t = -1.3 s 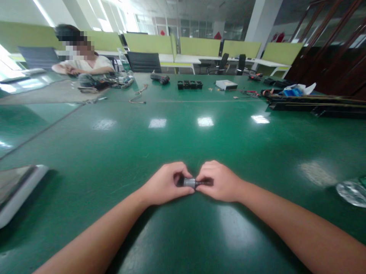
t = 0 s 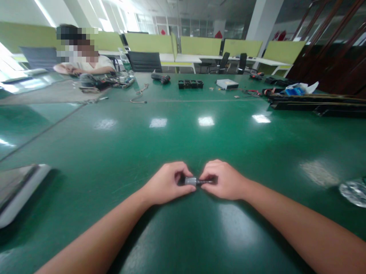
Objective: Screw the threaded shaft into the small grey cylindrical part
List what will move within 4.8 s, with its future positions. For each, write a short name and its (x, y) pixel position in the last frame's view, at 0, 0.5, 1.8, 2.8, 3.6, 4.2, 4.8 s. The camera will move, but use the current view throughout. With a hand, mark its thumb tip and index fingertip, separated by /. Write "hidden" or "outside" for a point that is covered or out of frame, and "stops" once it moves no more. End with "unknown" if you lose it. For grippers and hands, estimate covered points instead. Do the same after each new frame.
right hand: (204, 186)/(202, 185) (204, 186)/(203, 184) (210, 183)/(211, 183) (217, 181)/(216, 181) (205, 183)/(207, 182) (206, 183)/(208, 182) (203, 188)/(201, 181)

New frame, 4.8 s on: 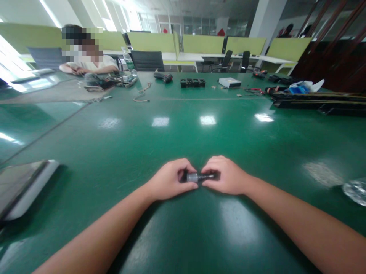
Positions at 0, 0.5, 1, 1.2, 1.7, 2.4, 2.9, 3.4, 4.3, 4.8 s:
right hand: (204, 184)/(203, 177) (202, 185)/(200, 180) (202, 182)/(199, 180) (202, 183)/(200, 181) (204, 183)/(202, 182) (206, 184)/(203, 182) (205, 184)/(205, 182) (210, 182)/(211, 181) (218, 176)/(218, 176) (210, 182)/(197, 169)

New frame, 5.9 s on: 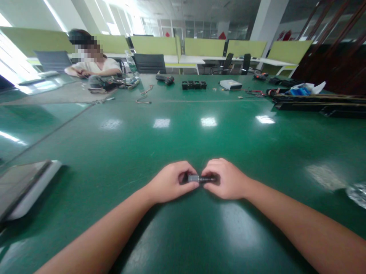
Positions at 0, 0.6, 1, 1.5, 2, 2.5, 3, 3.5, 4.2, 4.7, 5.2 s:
right hand: (207, 185)/(204, 180) (202, 184)/(201, 182) (203, 184)/(201, 182) (204, 184)/(203, 182) (206, 185)/(205, 183) (208, 184)/(207, 182) (212, 184)/(212, 182) (220, 178)/(220, 178) (209, 187)/(199, 170) (208, 182)/(210, 180) (209, 181)/(209, 181)

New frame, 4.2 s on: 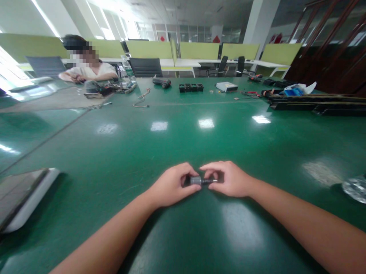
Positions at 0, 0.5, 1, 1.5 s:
right hand: (211, 188)/(200, 172) (209, 183)/(211, 182) (211, 182)/(211, 182) (206, 187)/(204, 183)

